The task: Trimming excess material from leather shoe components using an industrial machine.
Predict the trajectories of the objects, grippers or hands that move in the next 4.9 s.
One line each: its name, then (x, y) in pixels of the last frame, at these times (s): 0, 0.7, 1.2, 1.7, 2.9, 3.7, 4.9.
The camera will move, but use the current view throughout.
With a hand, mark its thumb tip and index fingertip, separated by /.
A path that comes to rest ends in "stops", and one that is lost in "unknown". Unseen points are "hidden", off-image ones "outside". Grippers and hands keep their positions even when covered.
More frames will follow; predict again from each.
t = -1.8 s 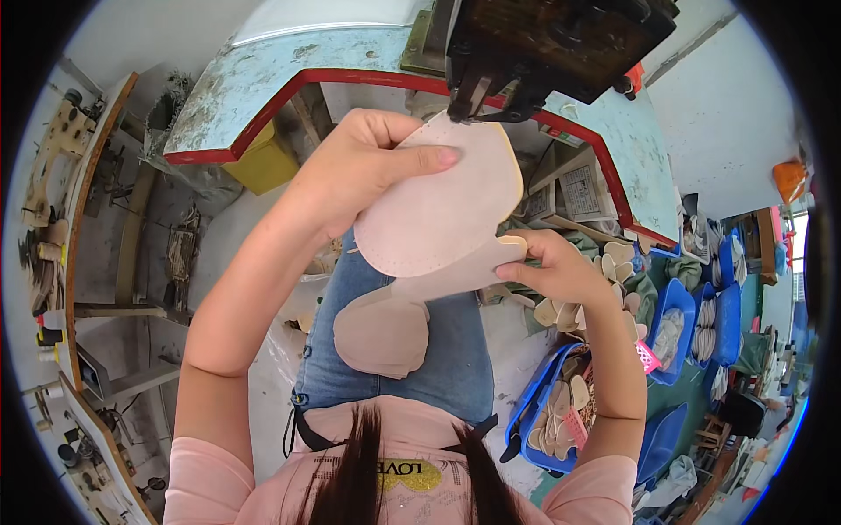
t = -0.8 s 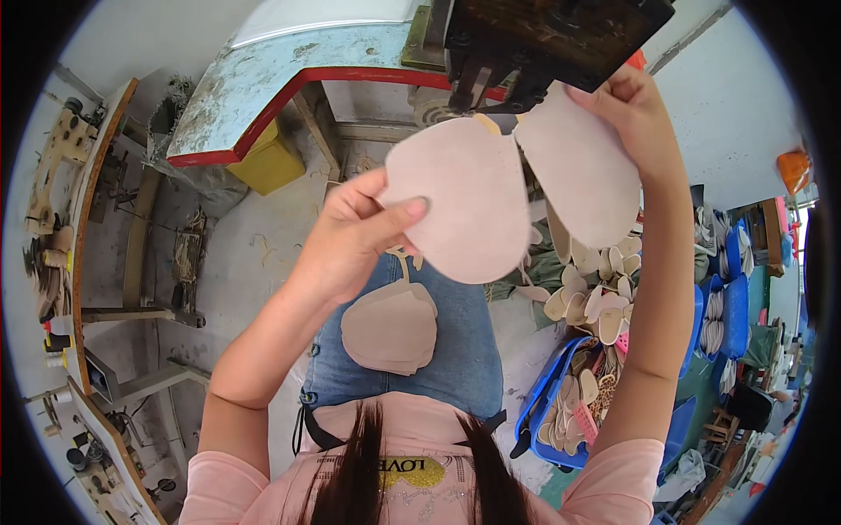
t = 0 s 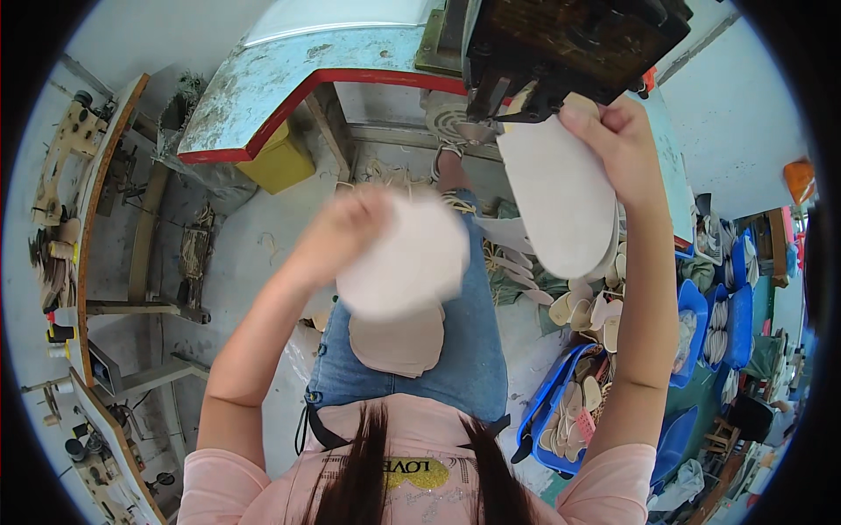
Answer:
pale pink leather shoe piece: (405, 255) (394, 334) (394, 334) (394, 334) hidden hidden hidden
pale pink leather shoe piece: (559, 186) (438, 193) (468, 205) (476, 202) (393, 334) stops
pale pink leather shoe piece: hidden (479, 258) (588, 237) (589, 174) (465, 185) (466, 208) hidden
pale pink leather shoe piece: hidden hidden hidden hidden hidden (589, 193) (483, 190)
left hand: (393, 220)/(401, 211) (456, 153)/(457, 159) (456, 169)/(466, 165) (436, 210)/(445, 198) (469, 153)/(467, 164) (425, 184)/(435, 175) (423, 180)/(438, 190)
right hand: (562, 116)/(562, 114) (490, 231)/(485, 218) (595, 186)/(595, 183) (578, 102)/(573, 92) (505, 166)/(511, 162) (585, 130)/(585, 124) (537, 144)/(546, 157)

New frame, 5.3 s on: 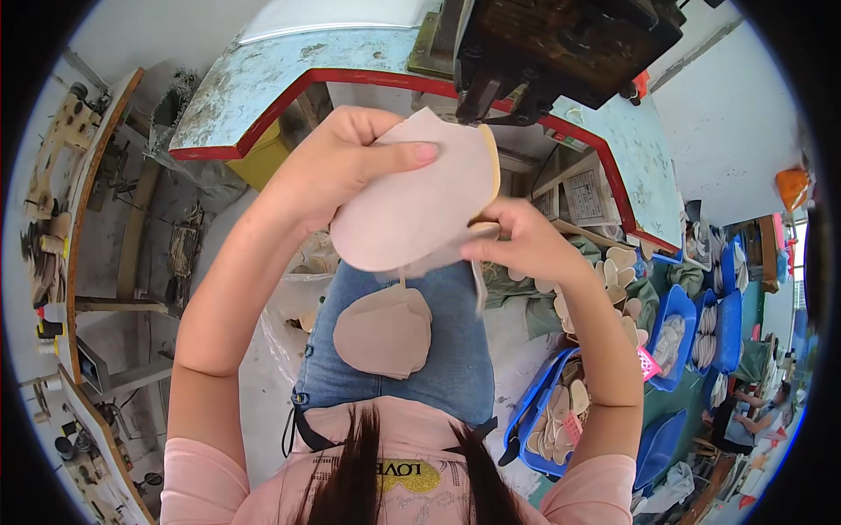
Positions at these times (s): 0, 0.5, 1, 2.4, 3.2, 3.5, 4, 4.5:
pale pink leather shoe piece: (420, 194) (471, 205) (458, 201) (380, 336) (380, 336) (380, 336) (380, 336) hidden
pale pink leather shoe piece: (444, 255) (582, 217) (586, 218) (461, 186) (457, 203) (469, 200) (379, 158) (380, 337)
pale pink leather shoe piece: hidden hidden hidden hidden (580, 207) (572, 168) (543, 177) (469, 185)
left hand: (438, 155)/(440, 159) (442, 175)/(449, 173) (445, 175)/(453, 173) (458, 170)/(462, 177) (424, 180)/(429, 178) (430, 211)/(440, 197) (352, 143)/(366, 131) (430, 197)/(436, 191)
right hand: (468, 245)/(459, 221) (580, 161)/(580, 158) (585, 162)/(585, 160) (511, 151)/(529, 169) (579, 153)/(578, 149) (561, 97)/(559, 93) (544, 105)/(541, 99) (520, 153)/(529, 163)

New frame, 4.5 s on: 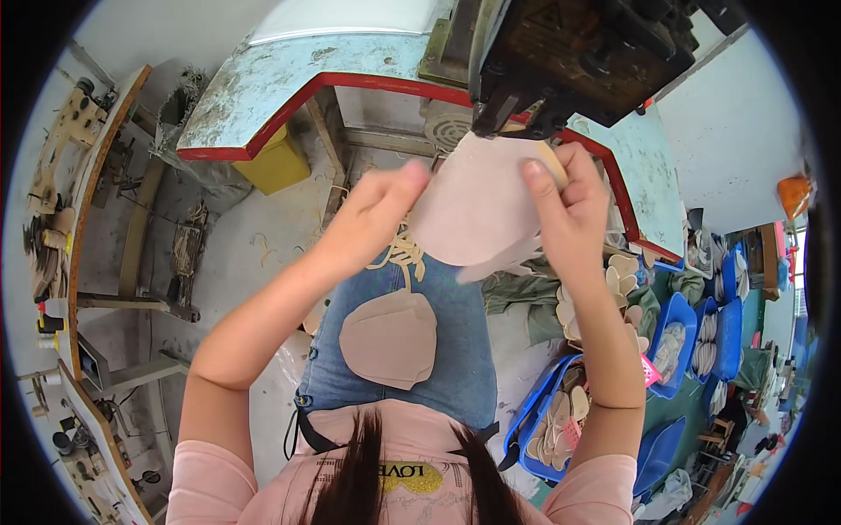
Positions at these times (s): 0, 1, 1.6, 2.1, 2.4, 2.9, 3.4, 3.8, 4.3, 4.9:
pale pink leather shoe piece: (484, 197) (470, 215) (459, 201) (397, 345) (390, 342) (390, 342) (390, 342) (390, 342) hidden hidden
pale pink leather shoe piece: hidden (584, 195) (572, 169) (522, 203) (470, 195) (476, 219) (475, 212) (459, 201) (395, 346) (390, 343)
pale pink leather shoe piece: hidden hidden hidden hidden hidden (563, 258) (585, 191) (571, 173) (524, 204) (492, 214)
left hand: (442, 206)/(446, 199) (430, 207)/(439, 198) (405, 204)/(417, 183) (407, 309)/(416, 296) (463, 171)/(468, 182) (456, 184)/(463, 186) (430, 218)/(440, 203) (409, 207)/(418, 187) (409, 311)/(418, 298) (500, 182)/(507, 197)
right hand: (530, 164)/(538, 174) (584, 135)/(581, 132) (560, 94)/(559, 93) (542, 149)/(551, 154) (519, 175)/(525, 176) (569, 224)/(563, 211) (577, 120)/(574, 117) (557, 92)/(549, 80) (547, 140)/(558, 143) (544, 163)/(555, 187)

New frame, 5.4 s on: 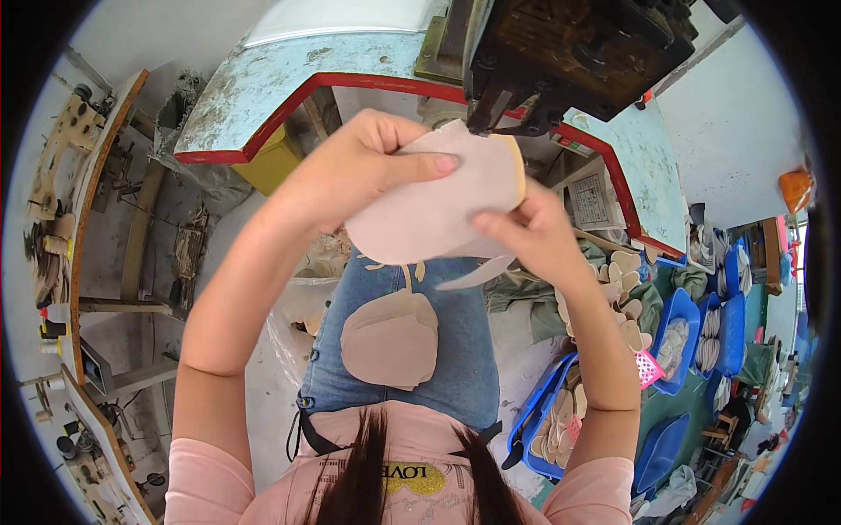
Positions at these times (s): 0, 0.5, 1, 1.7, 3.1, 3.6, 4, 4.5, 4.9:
pale pink leather shoe piece: (440, 194) (474, 222) (486, 215) (394, 347) (391, 349) (391, 349) hidden hidden hidden
pale pink leather shoe piece: (480, 248) (578, 252) (583, 181) (525, 204) (477, 211) (410, 174) hidden hidden hidden
pale pink leather shoe piece: hidden hidden hidden hidden (580, 176) (547, 180) (477, 329) (465, 308) (476, 317)
left hand: (456, 163)/(459, 169) (455, 190)/(465, 179) (447, 233)/(456, 213) (403, 316)/(412, 302) (438, 224)/(448, 204) (358, 152)/(364, 135) (393, 343)/(394, 309) (402, 361)/(391, 317) (388, 360)/(378, 312)
right hand: (487, 212)/(481, 196) (582, 205)/(582, 199) (570, 101)/(567, 97) (545, 142)/(550, 138) (569, 86)/(564, 81) (546, 97)/(545, 94) (471, 287)/(475, 289) (485, 279)/(482, 285) (507, 294)/(504, 299)

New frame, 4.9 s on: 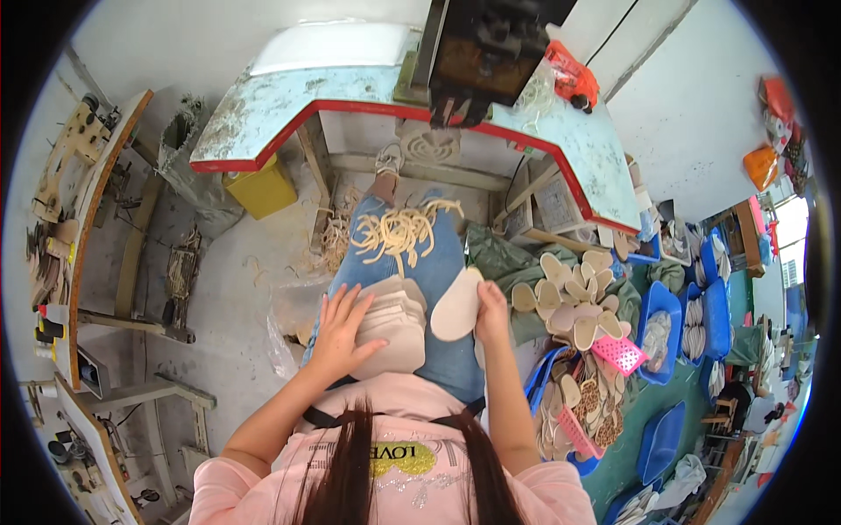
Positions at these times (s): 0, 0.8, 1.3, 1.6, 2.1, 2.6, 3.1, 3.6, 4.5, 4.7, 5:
pale pink leather shoe piece: (456, 306) (543, 320) (531, 348) (434, 279) (425, 272) (452, 207) (456, 194) (409, 185) (444, 196) (450, 193) (429, 192)
pale pink leather shoe piece: hidden hidden hidden hidden (466, 300) (509, 264) (514, 243) (467, 248) (519, 161) (515, 150) (501, 154)
left hand: (380, 341)/(370, 297) (409, 324)/(412, 289) (411, 321)/(414, 280) (342, 338)/(336, 310) (422, 269)/(428, 264) (438, 182)/(449, 190) (445, 164)/(456, 176) (415, 160)/(418, 171) (416, 200)/(423, 190) (423, 206)/(431, 195) (395, 197)/(401, 191)
right hand: (482, 283)/(479, 288) (560, 292)/(567, 287) (556, 326)/(555, 320) (441, 257)/(449, 254) (451, 266)/(461, 252) (524, 244)/(522, 237) (532, 220)/(533, 219) (489, 229)/(489, 229) (509, 120)/(502, 114) (501, 107)/(491, 99) (492, 108)/(487, 104)

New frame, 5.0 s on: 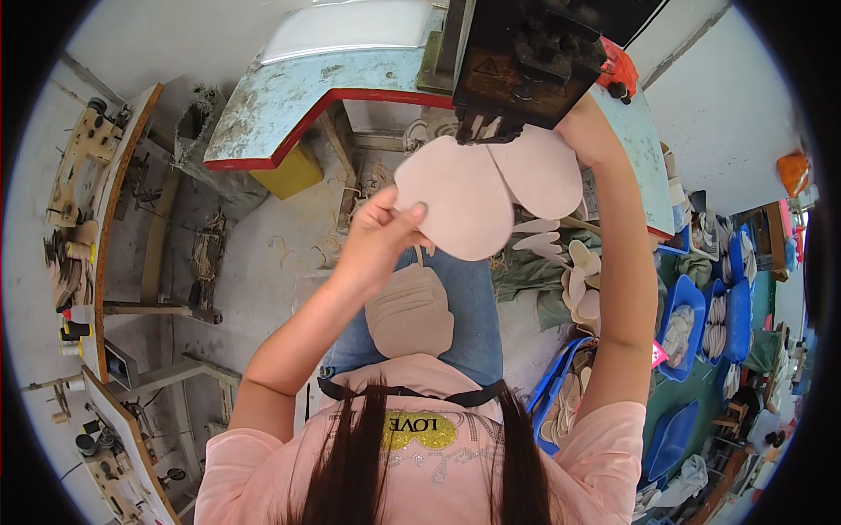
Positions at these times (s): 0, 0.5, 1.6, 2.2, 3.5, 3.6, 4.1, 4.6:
pale pink leather shoe piece: (456, 198) (416, 322) hidden hidden hidden hidden hidden hidden
pale pink leather shoe piece: (536, 169) (505, 199) (465, 217) (480, 317) (522, 310) stops
stack of leather shoe pieces: (409, 314) (409, 314) (409, 314) (416, 322) (390, 313) (385, 316) (385, 323) (388, 330)
pale rubber band: hidden hidden hidden hidden hidden hidden (580, 46) (577, 82)
left hand: (420, 203)/(426, 196) (422, 308)/(434, 296) (402, 244)/(409, 246) (414, 326)/(410, 269) (382, 336)/(388, 277) (374, 340)/(380, 277) (368, 358)/(371, 294) (373, 360)/(377, 303)
right hand: (527, 106)/(522, 101) (519, 152)/(523, 151) (490, 181)/(496, 192) (465, 267)/(459, 271) (526, 146)/(526, 148) (567, 100)/(566, 99) (585, 40)/(583, 41) (583, 88)/(575, 72)

